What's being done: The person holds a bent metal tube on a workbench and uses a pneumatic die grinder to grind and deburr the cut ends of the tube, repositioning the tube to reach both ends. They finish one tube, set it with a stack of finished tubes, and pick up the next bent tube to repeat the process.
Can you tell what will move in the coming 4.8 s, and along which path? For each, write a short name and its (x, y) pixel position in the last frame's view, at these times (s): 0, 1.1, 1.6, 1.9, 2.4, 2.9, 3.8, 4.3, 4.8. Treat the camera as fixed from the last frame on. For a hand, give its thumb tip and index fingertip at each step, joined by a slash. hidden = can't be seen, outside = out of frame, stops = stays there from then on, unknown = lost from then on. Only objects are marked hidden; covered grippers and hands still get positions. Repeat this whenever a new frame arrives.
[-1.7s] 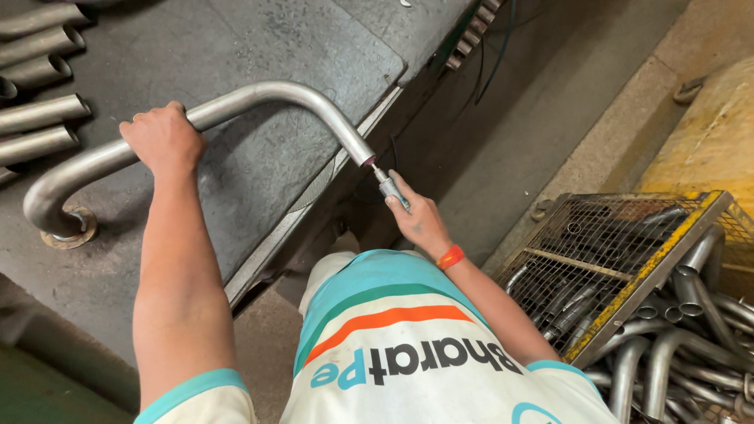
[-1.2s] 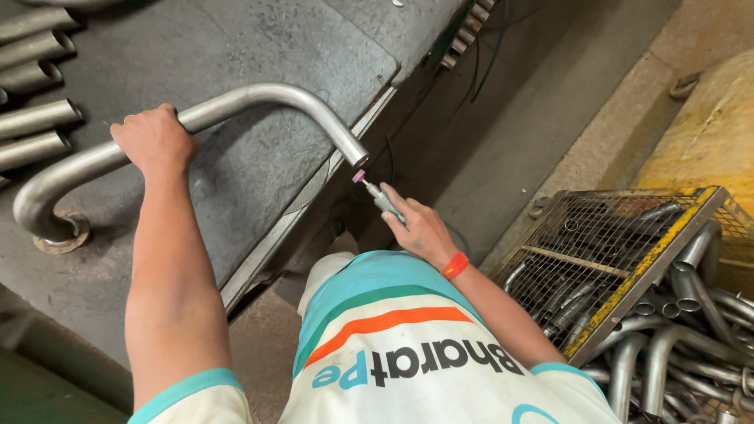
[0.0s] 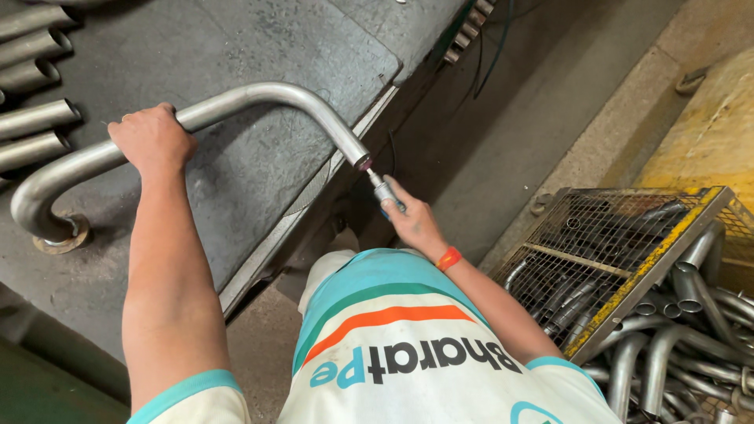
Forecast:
pneumatic die grinder with pink stone: (385, 194) (396, 185) (382, 197) (391, 189) (395, 185) (387, 191) (385, 193) (397, 185) (400, 126)
right hand: (386, 201)/(388, 175) (394, 192)/(396, 166) (381, 208)/(382, 177) (389, 197)/(391, 171) (392, 195)/(395, 167) (387, 203)/(389, 173) (384, 200)/(385, 174) (396, 194)/(398, 169) (385, 137)/(400, 117)

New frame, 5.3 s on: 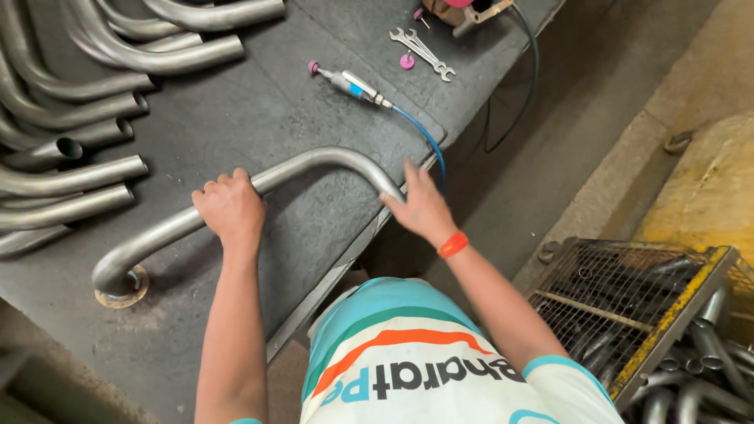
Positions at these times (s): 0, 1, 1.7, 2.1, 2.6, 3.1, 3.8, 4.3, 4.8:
bent steel tube with flange: (262, 183) (468, 262) (749, 413) outside outside outside hidden hidden hidden
left hand: (246, 197)/(241, 188) (460, 270)/(480, 253) outside (579, 345)/(599, 331) (473, 303)/(469, 292) (447, 288)/(441, 279) (408, 239)/(410, 227) (295, 217)/(286, 206) (204, 134)/(176, 106)
right hand: (384, 193)/(407, 155) (525, 337)/(521, 319) outside outside outside outside (582, 284)/(609, 275) (429, 172)/(443, 139) (344, 110)/(362, 64)

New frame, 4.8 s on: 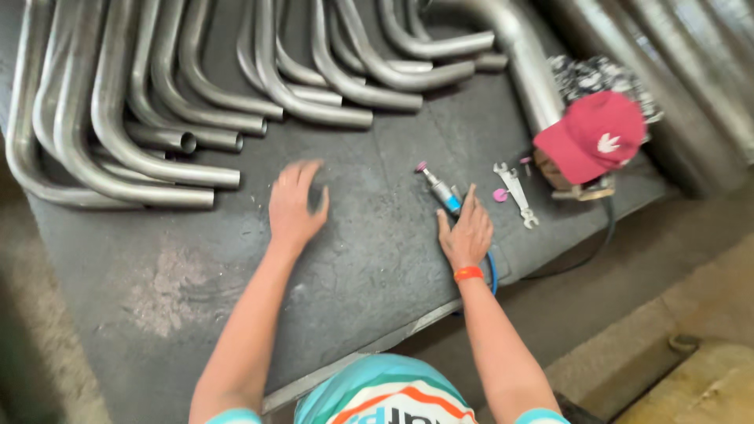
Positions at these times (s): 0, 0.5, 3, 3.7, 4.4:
pneumatic die grinder with pink stone: (444, 194) (444, 194) (444, 194) (444, 194) (479, 253)
bent steel tube with flange: (265, 41) (273, 17) (244, 394) (294, 243) (312, 233)
left hand: (325, 191)/(318, 162) (329, 111)/(335, 100) outside (277, 257)/(262, 237) (294, 247)/(290, 231)
right hand: (440, 211)/(477, 185) (443, 209)/(470, 188) (387, 266)/(411, 233) (459, 225)/(488, 200) (477, 275)/(496, 254)

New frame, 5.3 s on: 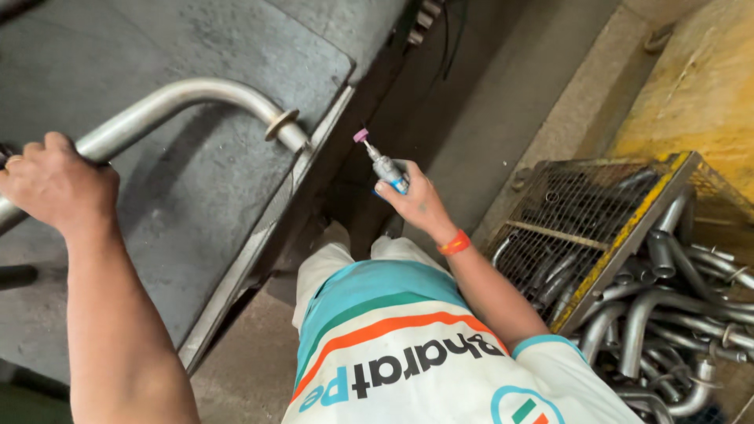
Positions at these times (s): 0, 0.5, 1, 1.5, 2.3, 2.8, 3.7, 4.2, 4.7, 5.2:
pneumatic die grinder with pink stone: (390, 172) (383, 175) (337, 183) (325, 175) (319, 180) (320, 175) (321, 178) stops
left hand: (74, 180)/(72, 172) (75, 165)/(72, 158) (72, 161)/(72, 155) stops
right hand: (379, 185)/(391, 167) (370, 192)/(386, 164) (336, 197)/(340, 159) (327, 189)/(321, 151) (318, 190)/(317, 156) stops

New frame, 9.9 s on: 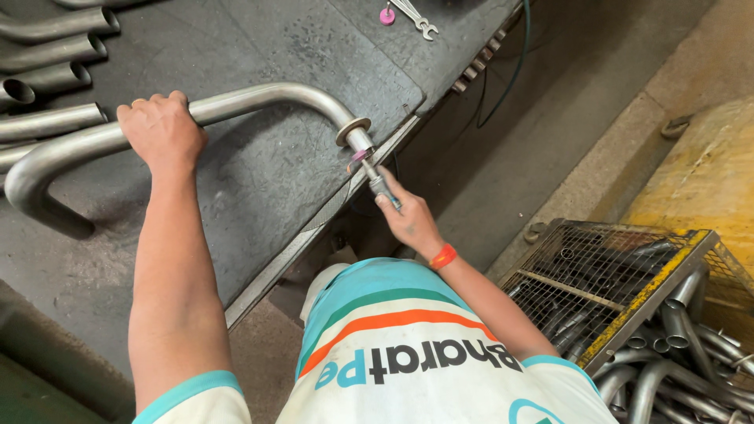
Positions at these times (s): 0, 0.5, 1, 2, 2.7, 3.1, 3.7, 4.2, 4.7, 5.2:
pneumatic die grinder with pink stone: (379, 186) (394, 191) (375, 169) stops
right hand: (381, 196)/(384, 165) (394, 202)/(398, 171) (372, 175)/(379, 165) stops

